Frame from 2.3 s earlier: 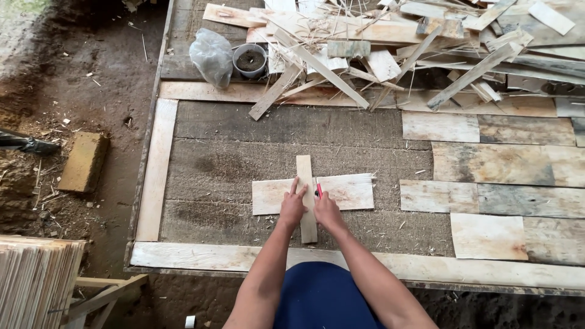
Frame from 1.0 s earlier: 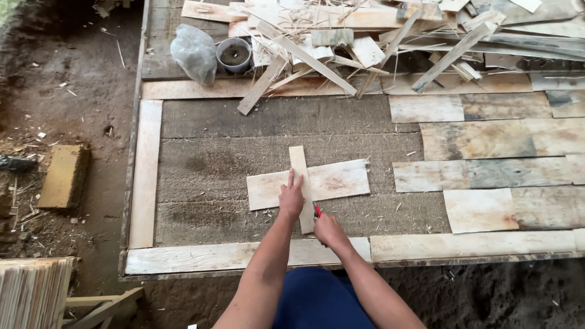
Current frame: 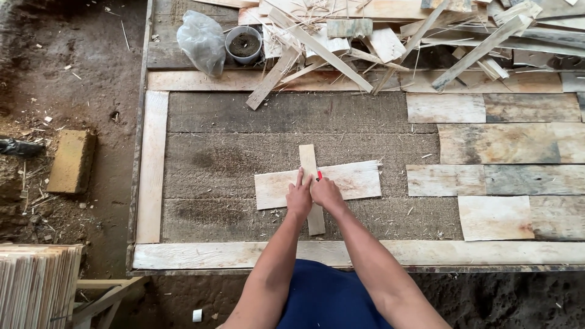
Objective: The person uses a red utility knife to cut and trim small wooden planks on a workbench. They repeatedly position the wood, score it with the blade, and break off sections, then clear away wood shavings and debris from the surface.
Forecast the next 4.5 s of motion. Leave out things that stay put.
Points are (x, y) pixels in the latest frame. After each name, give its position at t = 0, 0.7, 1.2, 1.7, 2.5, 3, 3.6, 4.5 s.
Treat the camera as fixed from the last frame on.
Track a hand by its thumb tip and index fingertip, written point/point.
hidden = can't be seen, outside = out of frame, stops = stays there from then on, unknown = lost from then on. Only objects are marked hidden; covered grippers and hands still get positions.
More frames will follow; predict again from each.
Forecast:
red utility knife: (319, 175) (324, 210) (329, 193) (319, 176) (322, 208) (328, 211) (320, 176) (323, 205)
right hand: (313, 184)/(320, 189) (320, 218)/(326, 226) (322, 202)/(330, 204) (314, 182)/(322, 186) (317, 214)/(327, 216) (323, 215)/(327, 223) (315, 182)/(322, 185) (317, 211)/(326, 214)

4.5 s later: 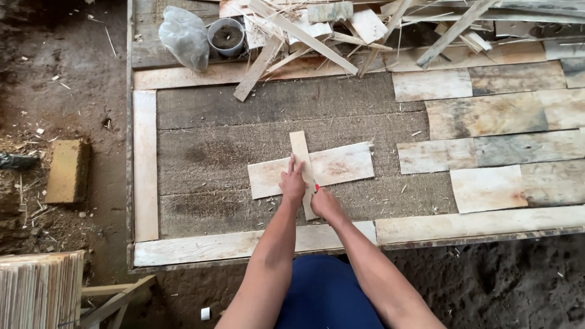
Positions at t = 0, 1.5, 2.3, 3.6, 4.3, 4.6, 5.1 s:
red utility knife: (317, 188) (334, 205) (344, 203) stops
narrow wooden strip: (304, 175) (303, 127) (290, 128) stops
wide wooden plank with a frayed end: (312, 171) (312, 171) (312, 169) (328, 165) (372, 146) (358, 149) (299, 169)
left hand: (306, 187)/(302, 164) (292, 154)/(290, 133) (299, 176)/(297, 156) (317, 148)/(313, 151) (309, 150)/(304, 153) (313, 141)/(315, 141) (276, 169)/(262, 163)
right hand: (312, 193)/(321, 196) (334, 216)/(336, 205) (367, 168)/(379, 162) (389, 151)/(391, 151) (403, 149)/(404, 150) (393, 153)/(394, 152) (348, 215)/(349, 197)

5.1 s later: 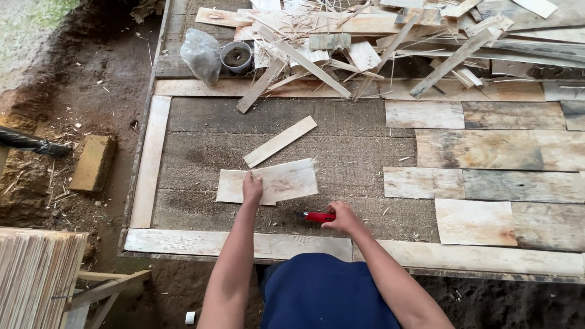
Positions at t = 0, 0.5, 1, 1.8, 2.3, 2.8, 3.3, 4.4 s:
red utility knife: (319, 217) (335, 202) (326, 174) (312, 164) (315, 171) (319, 188) (343, 180) (343, 171)
wide wooden plank with a frayed end: (284, 181) (285, 183) (285, 179) (285, 179) (285, 179) (285, 179) (292, 178) (315, 177)
left hand: (262, 177)/(251, 171) (263, 177)/(256, 171) (304, 193)/(303, 166) (304, 196)/(303, 169) (304, 194)/(303, 168) (305, 194)/(304, 167) (306, 204)/(308, 162) (304, 191)/(311, 184)
right hand: (322, 229)/(326, 213) (331, 216)/(334, 210) (319, 182)/(324, 185) (303, 170)/(312, 174) (307, 180)/(315, 182) (310, 195)/(320, 199) (327, 177)/(331, 185) (331, 168)/(334, 172)

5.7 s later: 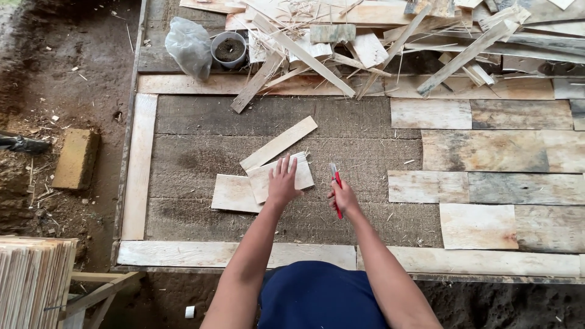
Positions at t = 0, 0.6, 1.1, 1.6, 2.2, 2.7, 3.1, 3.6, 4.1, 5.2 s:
red utility knife: (337, 185) (309, 158) (306, 157) (311, 174) (339, 185) (352, 179) (354, 194) (370, 200) (356, 213) (353, 193)
wide wooden plank with a frayed end: (281, 177) (279, 177) (279, 177) (279, 177) (286, 179) (306, 196) (307, 202) (312, 212) (316, 211) (324, 191)
left hand: (303, 196)/(296, 160) (301, 193)/(295, 162) (301, 193)/(296, 163) (301, 192)/(295, 162) (305, 200)/(299, 161) (321, 223)/(325, 177) (329, 225)/(319, 178) (296, 212)/(295, 208) (302, 219)/(297, 213) (314, 210)/(300, 192)
right hand: (333, 181)/(331, 185) (304, 165)/(312, 167) (299, 167)/(310, 166) (306, 184)/(314, 185) (329, 187)/(331, 193) (337, 176)/(339, 182) (336, 197)/(339, 196) (361, 189)/(353, 195) (337, 213)/(339, 208) (337, 192)/(342, 193)

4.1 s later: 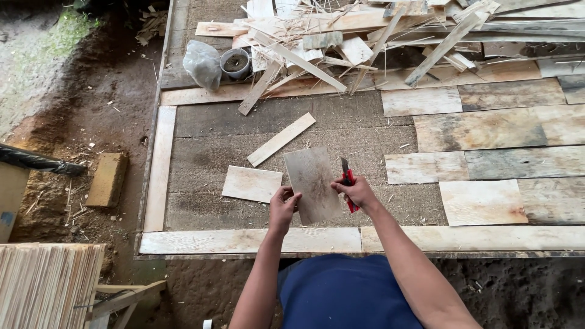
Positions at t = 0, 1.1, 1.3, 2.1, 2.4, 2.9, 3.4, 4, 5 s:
red utility knife: (349, 184) (348, 172) (351, 173) (355, 183) (351, 181) (345, 159) (331, 141) (329, 140) (330, 145)
wide wooden plank with a frayed end: (313, 186) (320, 170) stops
left hand: (301, 194)/(296, 189) (311, 185)/(297, 169) (313, 187)/(305, 175) (316, 190)/(311, 172) (319, 191)/(312, 172) (324, 169)/(324, 145) (324, 173)/(324, 149) stops
right hand: (332, 185)/(334, 182) (333, 171)/(339, 174) (336, 169)/(341, 170) (343, 186)/(343, 183) (341, 184)/(340, 182) (335, 155)/(341, 163) (325, 142)/(331, 153) (323, 142)/(330, 150) (321, 151)/(327, 157)

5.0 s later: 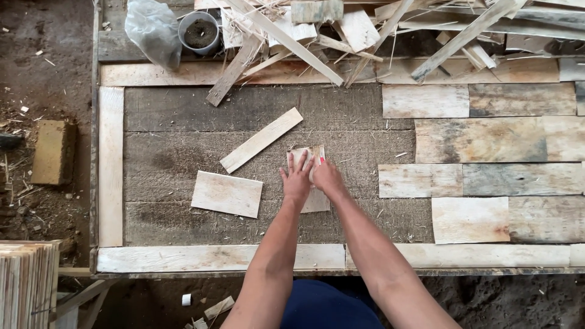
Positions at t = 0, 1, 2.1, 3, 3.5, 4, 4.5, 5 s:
red utility knife: (323, 162) (324, 168) (325, 174) (325, 180) (326, 183) (326, 186) (327, 189) (327, 193)
right hand: (313, 170)/(319, 173) (315, 177)/(321, 180) (315, 182)/(325, 183) (317, 185)/(325, 188) (318, 188)/(325, 191) (317, 192)/(324, 196) (316, 196)/(322, 200) (318, 199)/(324, 202)

